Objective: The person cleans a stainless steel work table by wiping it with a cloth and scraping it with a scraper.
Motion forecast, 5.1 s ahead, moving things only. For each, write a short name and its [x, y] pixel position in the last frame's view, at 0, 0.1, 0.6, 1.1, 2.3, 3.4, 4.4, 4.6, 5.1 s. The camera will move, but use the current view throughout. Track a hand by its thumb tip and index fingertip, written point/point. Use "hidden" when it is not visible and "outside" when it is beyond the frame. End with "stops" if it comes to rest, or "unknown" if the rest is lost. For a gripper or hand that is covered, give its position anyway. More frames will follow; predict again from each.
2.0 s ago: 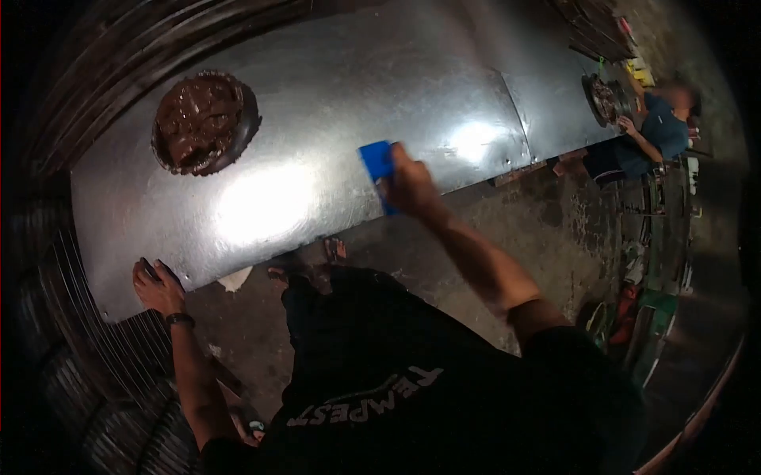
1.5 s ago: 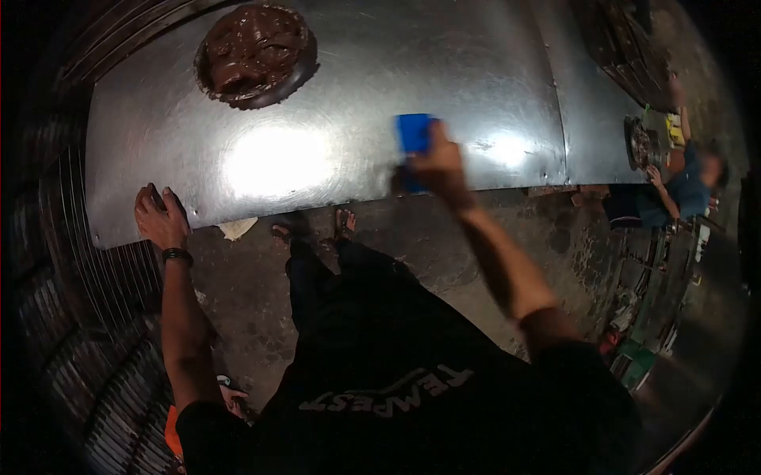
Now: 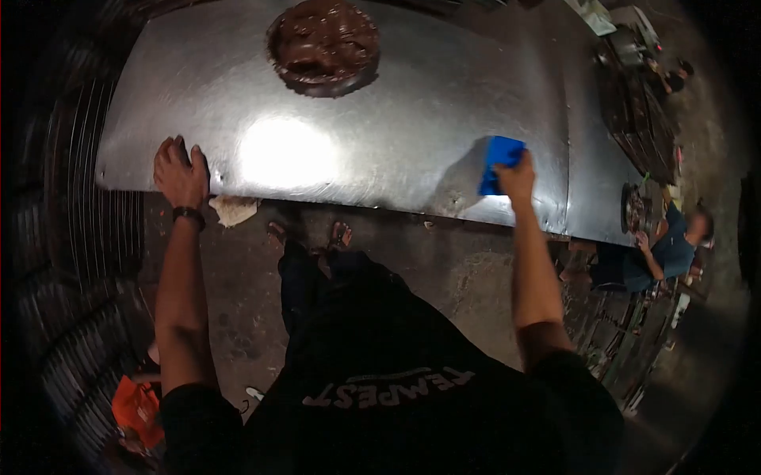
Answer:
blue plastic scraper: [501, 166] [502, 150] [467, 123] [307, 158] [406, 155] [183, 126] [105, 111] [89, 94] [117, 106]
left hand: [194, 148]/[177, 136] [194, 147]/[178, 136] [193, 150]/[177, 139] [190, 153]/[178, 138] [138, 247]/[131, 241] [188, 311]/[190, 315] [223, 341]/[224, 339] [220, 330]/[222, 327] [220, 328]/[223, 328]
right hand: [497, 165]/[514, 151] [496, 148]/[512, 133] [462, 125]/[481, 105] [309, 163]/[324, 130] [401, 152]/[431, 131] [182, 127]/[183, 93] [101, 113]/[105, 101] [90, 96]/[88, 88] [118, 86]/[114, 89]

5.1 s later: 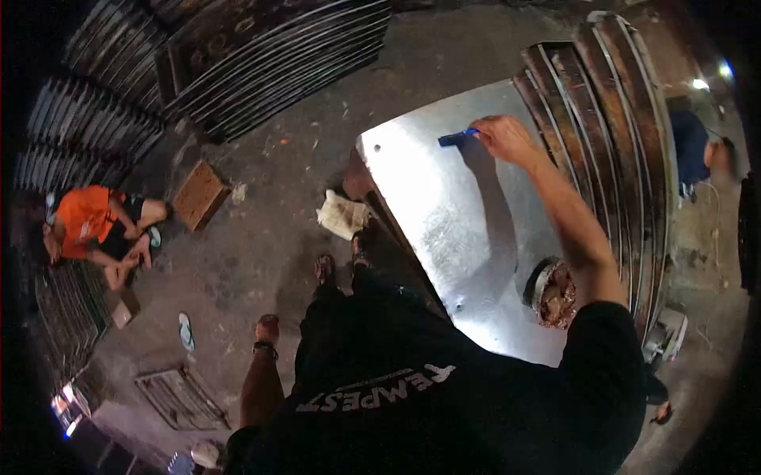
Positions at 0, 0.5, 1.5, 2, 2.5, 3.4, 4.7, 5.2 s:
blue plastic scraper: [460, 138] [514, 161] [453, 260] [506, 397] [503, 358] [413, 119] [520, 420] [523, 419]
left hand: [276, 318]/[275, 318] [261, 297]/[261, 297] [221, 261]/[221, 268] [260, 197]/[264, 202] [267, 207]/[267, 209] [254, 132]/[254, 136] [337, 240]/[336, 244] [346, 249]/[344, 246]
right hand: [483, 134]/[476, 124] [510, 158]/[518, 150] [452, 258]/[464, 245] [510, 396]/[514, 402] [505, 355]/[514, 357] [414, 119]/[434, 133] [522, 420]/[527, 425] [527, 418]/[534, 419]

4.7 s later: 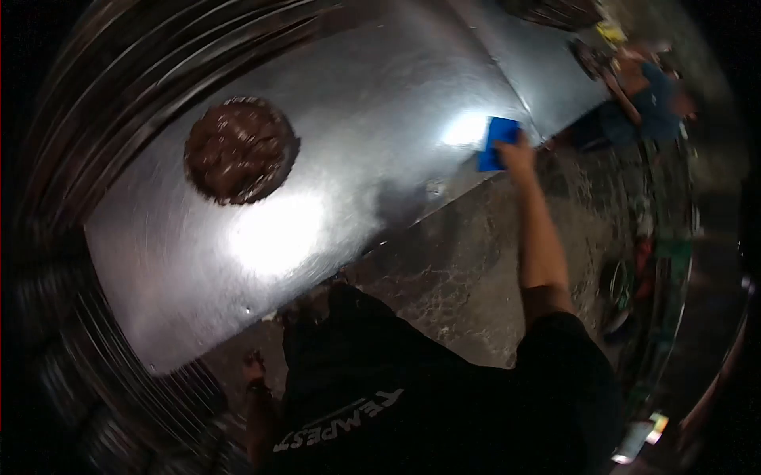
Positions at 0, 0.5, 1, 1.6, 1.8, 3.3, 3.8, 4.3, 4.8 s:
blue plastic scraper: [498, 144] [498, 137] [476, 130] [479, 151] [407, 183] [223, 316] [506, 166] [477, 153] [366, 193]
left hand: [248, 354]/[253, 352] [252, 350]/[253, 347] [257, 359]/[257, 355] [255, 384]/[257, 382] [237, 365]/[239, 363] [219, 397]/[224, 399] [229, 367]/[235, 373] [244, 367]/[246, 363] [215, 398]/[220, 395]
right hand: [496, 142]/[512, 130] [496, 133]/[505, 117] [471, 131]/[486, 112] [474, 150]/[481, 135] [400, 184]/[412, 163] [213, 322]/[220, 293] [505, 162]/[515, 156] [473, 154]/[480, 139] [358, 196]/[373, 174]

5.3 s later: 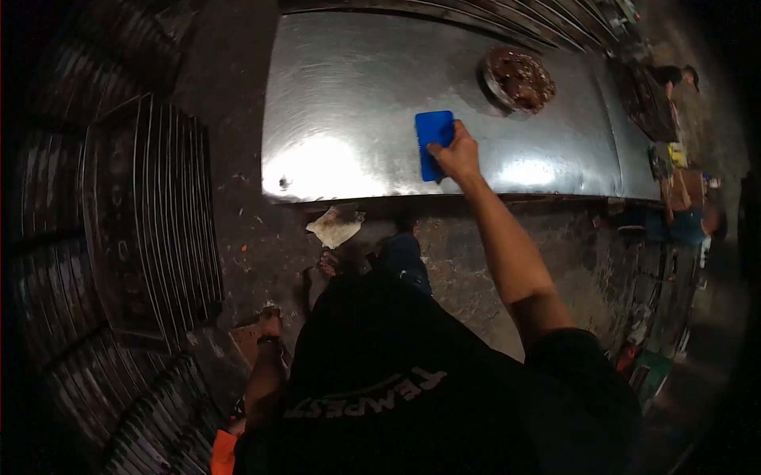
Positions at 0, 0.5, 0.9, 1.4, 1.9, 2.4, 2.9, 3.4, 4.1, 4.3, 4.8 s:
blue plastic scraper: [435, 145] [270, 176] [456, 176] [249, 191] [550, 175] [587, 194] [586, 196] [591, 191] [608, 202] [610, 198] [574, 196]
left hand: [266, 308]/[274, 303] [251, 304]/[251, 312] [257, 287]/[255, 293] [266, 311]/[267, 315] [281, 259]/[292, 261] [348, 247]/[351, 245] [364, 243]/[365, 241] [505, 178]/[502, 158] [506, 180]/[502, 157] [501, 178]/[497, 156] [505, 186]/[502, 171]
right hand: [431, 144]/[446, 127] [265, 184]/[286, 153] [450, 176]/[466, 163] [248, 198]/[260, 168] [551, 173]/[552, 168] [587, 197]/[602, 181] [588, 197]/[602, 181] [593, 194]/[605, 175] [607, 201]/[622, 192] [609, 196]/[621, 191] [572, 196]/[587, 179]

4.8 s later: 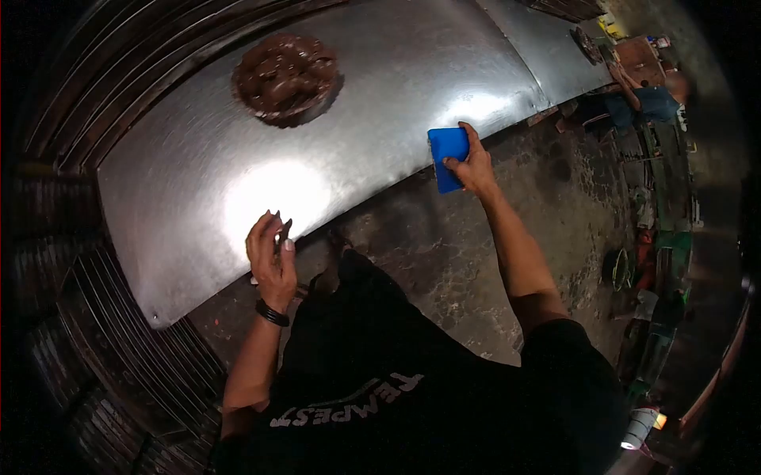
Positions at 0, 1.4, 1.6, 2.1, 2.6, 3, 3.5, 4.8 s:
blue plastic scraper: [449, 158] [130, 298] [127, 301] [104, 205] [103, 216] [112, 259] [110, 303] [165, 216]
left hand: [287, 241]/[281, 223] [267, 380]/[270, 379] [265, 370]/[267, 368] [280, 377]/[282, 376] [293, 371]/[288, 368] [293, 376]/[296, 373] [292, 382]/[294, 385] [245, 357]/[246, 360]
right hand: [446, 161]/[461, 125] [132, 294]/[129, 293] [120, 287]/[118, 290] [101, 208]/[92, 188] [93, 220]/[96, 211] [107, 261]/[108, 252] [106, 308]/[99, 294] [170, 204]/[168, 197]

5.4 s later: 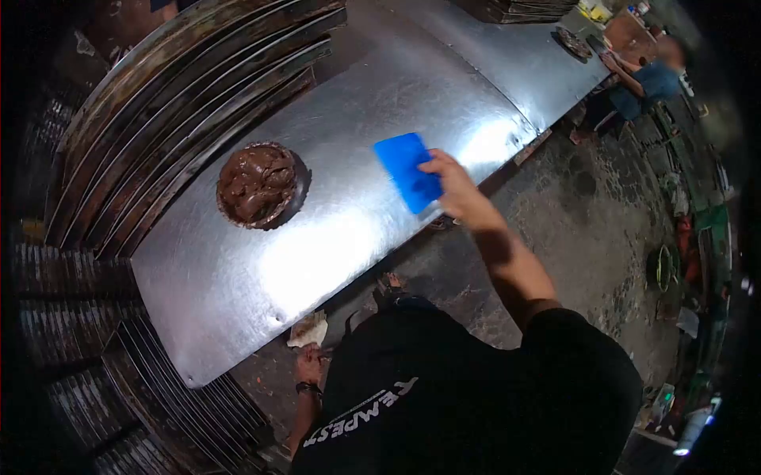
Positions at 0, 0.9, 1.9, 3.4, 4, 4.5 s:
blue plastic scraper: [409, 171] [455, 119] [364, 148] [374, 89] [362, 79] [334, 254]
left hand: [317, 346]/[318, 345] [291, 322]/[266, 314] unknown
right hand: [421, 165]/[418, 156] [459, 118]/[459, 85] [376, 148]/[358, 118] [379, 91]/[371, 65] [367, 78]/[354, 55] [338, 264]/[315, 237]

